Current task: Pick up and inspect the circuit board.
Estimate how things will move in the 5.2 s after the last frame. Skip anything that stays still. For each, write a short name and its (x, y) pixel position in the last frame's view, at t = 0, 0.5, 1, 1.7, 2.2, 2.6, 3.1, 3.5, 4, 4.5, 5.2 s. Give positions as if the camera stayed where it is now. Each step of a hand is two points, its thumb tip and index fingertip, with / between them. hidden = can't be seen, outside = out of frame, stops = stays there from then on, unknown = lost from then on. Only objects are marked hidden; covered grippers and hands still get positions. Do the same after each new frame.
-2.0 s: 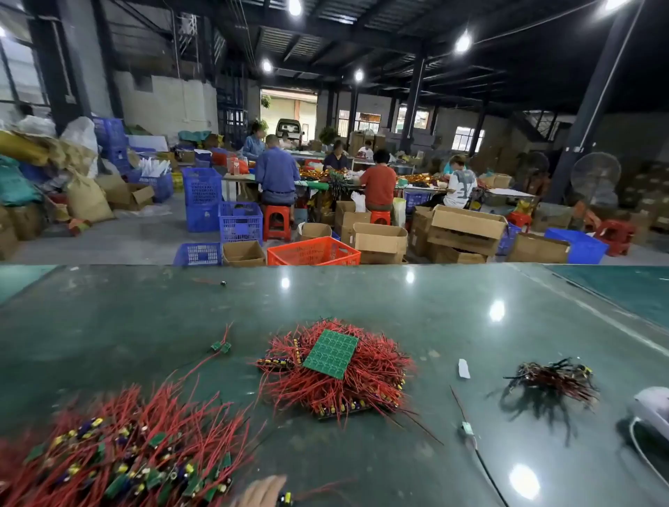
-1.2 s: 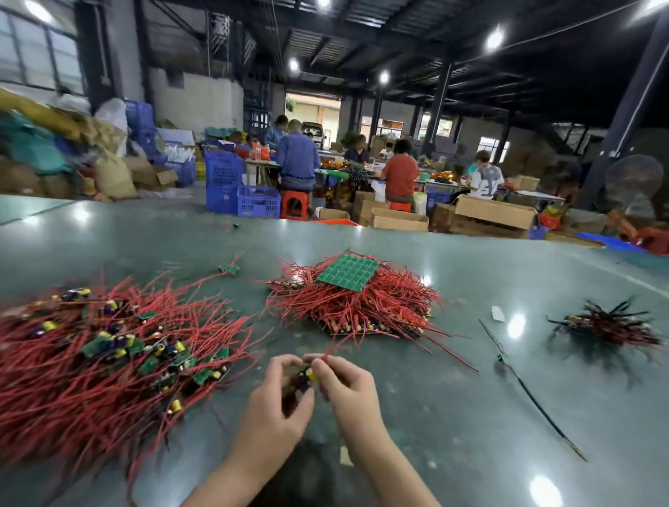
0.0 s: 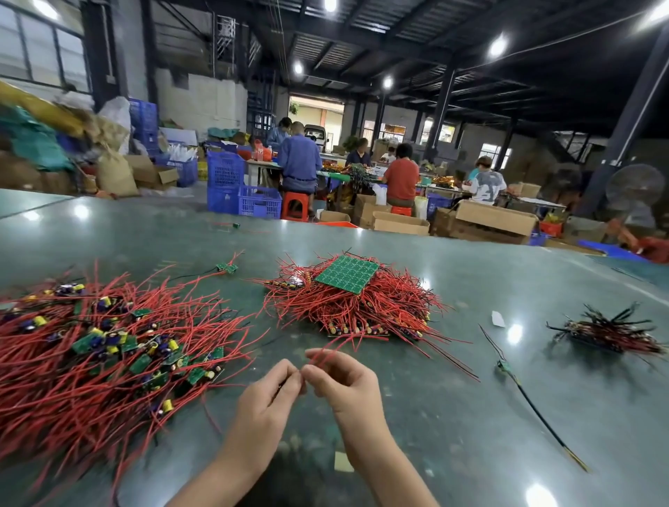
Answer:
small circuit module with yellow component and red wires: (289, 385) (278, 383) (269, 383) (244, 376) (272, 383) (256, 344) (298, 372) (311, 389) (314, 387) (306, 386) (300, 383)
left hand: (302, 375)/(300, 397) (295, 371)/(289, 396) (291, 368)/(282, 391) (267, 359)/(261, 379) (271, 357)/(279, 390) (261, 357)/(255, 337) (303, 392)/(299, 369) (301, 366)/(316, 377) (309, 386)/(319, 380) (305, 389)/(312, 388) (314, 384)/(311, 391)
right hand: (299, 373)/(300, 362) (300, 369)/(298, 373) (319, 357)/(320, 360) (339, 355)/(331, 366) (365, 337)/(352, 337) (332, 346)/(316, 353) (305, 357)/(290, 369) (308, 364)/(301, 377) (308, 372)/(308, 371) (298, 370)/(303, 378) (306, 363)/(304, 384)

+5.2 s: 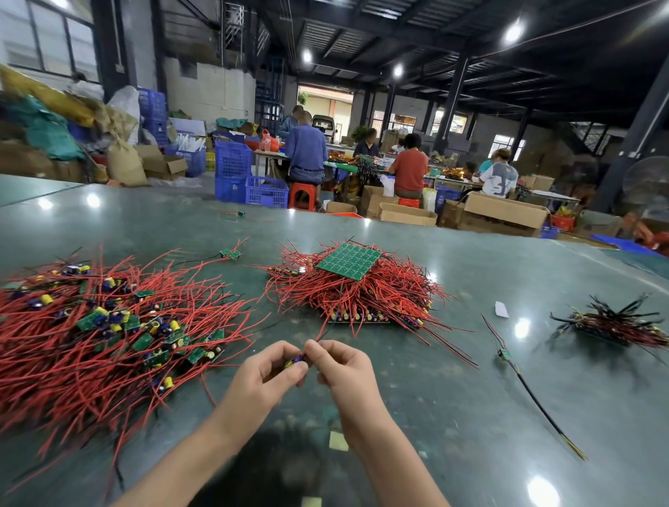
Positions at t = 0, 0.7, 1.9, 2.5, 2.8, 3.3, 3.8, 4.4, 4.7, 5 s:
small circuit module with yellow component and red wires: (296, 363) (293, 359) (282, 361) (260, 358) (261, 360) (272, 363) (276, 365) hidden hidden hidden
left hand: (310, 363)/(306, 370) (299, 364)/(300, 361) (293, 359)/(289, 370) (286, 347)/(271, 360) (286, 348)/(272, 362) (295, 351)/(276, 370) (293, 353)/(277, 371) (265, 294)/(252, 314) (162, 261)/(147, 253) (284, 287)/(273, 267)
right hand: (302, 344)/(299, 363) (301, 352)/(296, 350) (296, 354)/(295, 351) (300, 345)/(301, 342) (315, 338)/(315, 336) (332, 332)/(338, 330) (353, 326)/(355, 325) (390, 329)/(387, 327) (375, 339)/(368, 335) (361, 343)/(346, 342)

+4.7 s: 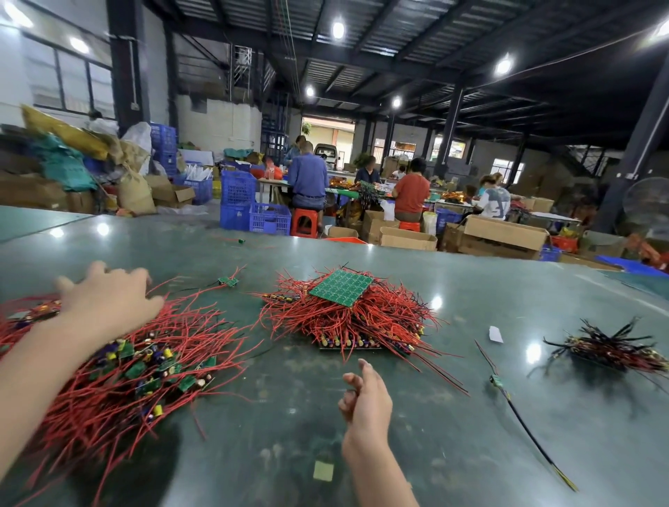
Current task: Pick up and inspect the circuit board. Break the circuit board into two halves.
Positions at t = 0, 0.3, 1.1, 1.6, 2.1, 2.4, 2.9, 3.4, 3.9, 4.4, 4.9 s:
green circuit board panel with red wires: (341, 287) (341, 287) (352, 284) (346, 273) (304, 264) (282, 351) (308, 365) (305, 372) (324, 356) (313, 366) (284, 385)
left hand: (157, 292)/(143, 284) (273, 315)/(264, 296) (361, 305)/(333, 281) (354, 288)/(327, 265) (286, 308)/(282, 258) (243, 406)/(258, 350) (258, 418)/(278, 369) (251, 423)/(271, 371) (310, 368)/(271, 305) (286, 375)/(269, 335) (286, 384)/(225, 340)
right hand: (361, 366)/(354, 362) (347, 370)/(332, 370) (334, 376)/(320, 382) (337, 374)/(323, 380) (367, 355)/(361, 345) (332, 352)/(335, 333) (333, 358)/(344, 333) (318, 366)/(335, 340) (343, 355)/(365, 334) (331, 364)/(348, 341) (297, 384)/(316, 348)

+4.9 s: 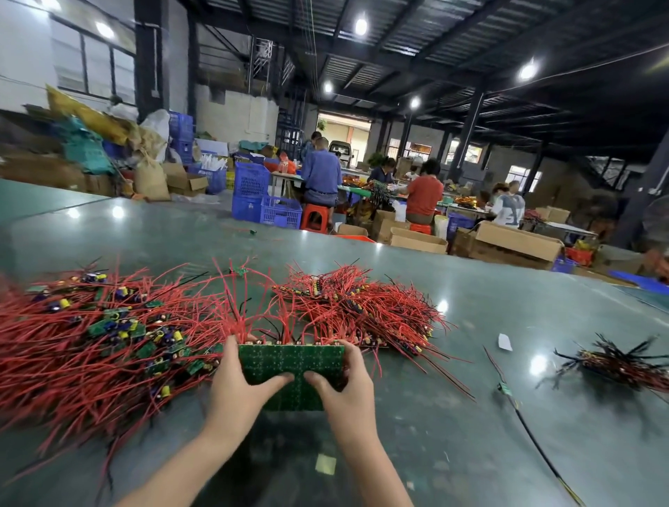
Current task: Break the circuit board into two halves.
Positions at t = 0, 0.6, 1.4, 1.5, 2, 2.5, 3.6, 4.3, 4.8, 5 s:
green circuit board panel with red wires: (292, 375) (294, 381) (296, 373) (297, 373) (400, 358) (357, 348) (293, 368) (287, 371) (292, 366) (283, 372)
green half circuit panel with red wires: hidden hidden hidden hidden (301, 293) (332, 292) stops
left hand: (293, 375)/(235, 327) (298, 381)/(252, 364) (296, 383)/(252, 368) (294, 382)/(243, 357) (324, 280)/(284, 283) (322, 350)/(325, 337) (285, 376)/(276, 353) (287, 376)/(280, 344) (295, 373)/(281, 345) (291, 378)/(275, 349)
right hand: (305, 375)/(325, 341) (307, 379)/(330, 354) (307, 375)/(331, 355) (308, 376)/(330, 356) (402, 345)/(412, 347) (363, 347)/(368, 336) (319, 368)/(317, 350) (305, 372)/(302, 358) (310, 363)/(315, 347) (307, 368)/(299, 350)

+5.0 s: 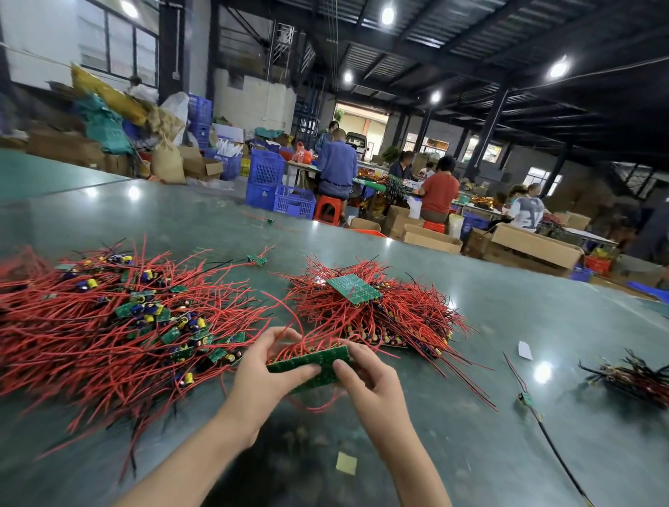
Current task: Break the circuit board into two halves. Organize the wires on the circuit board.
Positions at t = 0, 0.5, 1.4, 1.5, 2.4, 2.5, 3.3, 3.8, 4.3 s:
green circuit board panel with red wires: (310, 368) (303, 368) (300, 370) (300, 371) (301, 367) (301, 366) (423, 349) (438, 349) (359, 347)
square green circuit board section with red wires: hidden hidden hidden hidden hidden hidden (283, 345) (324, 331) (305, 341)
left hand: (318, 375)/(303, 344) (315, 373)/(295, 343) (314, 372)/(298, 335) (313, 373)/(299, 335) (312, 363)/(290, 335) (313, 360)/(290, 334) (298, 323)/(279, 312) (344, 336)/(336, 340) (313, 347)/(322, 349)
right hand: (335, 365)/(328, 347) (331, 368)/(322, 351) (325, 369)/(322, 351) (327, 369)/(320, 354) (329, 365)/(326, 350) (328, 367)/(329, 350) (421, 352)/(424, 347) (441, 352)/(448, 348) (367, 343)/(385, 315)

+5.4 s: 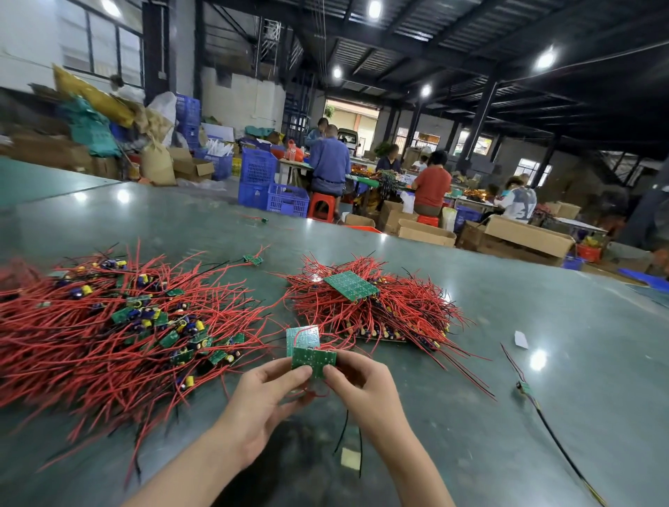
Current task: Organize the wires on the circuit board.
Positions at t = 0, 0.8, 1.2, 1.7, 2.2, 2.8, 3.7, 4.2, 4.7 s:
green circuit board panel with red wires: (314, 362) (309, 368) (323, 360) (339, 345) (320, 354) (311, 359) (310, 361) (341, 357) (349, 349)
small green circuit board piece with wires: hidden hidden (297, 362) (270, 367) (274, 372) (278, 378) (280, 384) (282, 387) (279, 380)
left hand: (310, 377)/(318, 367) (305, 380)/(305, 364) (303, 373)/(303, 366) (300, 354)/(304, 344) (312, 360)/(311, 347) (305, 370)/(311, 352) (309, 369)/(309, 352) (288, 347)/(283, 326) (300, 358)/(313, 342)
right hand: (323, 369)/(313, 358) (317, 374)/(306, 374) (321, 368)/(316, 362) (340, 351)/(334, 341) (324, 357)/(325, 344) (320, 365)/(316, 346) (313, 366)/(310, 364) (344, 343)/(332, 350) (353, 346)/(341, 335)

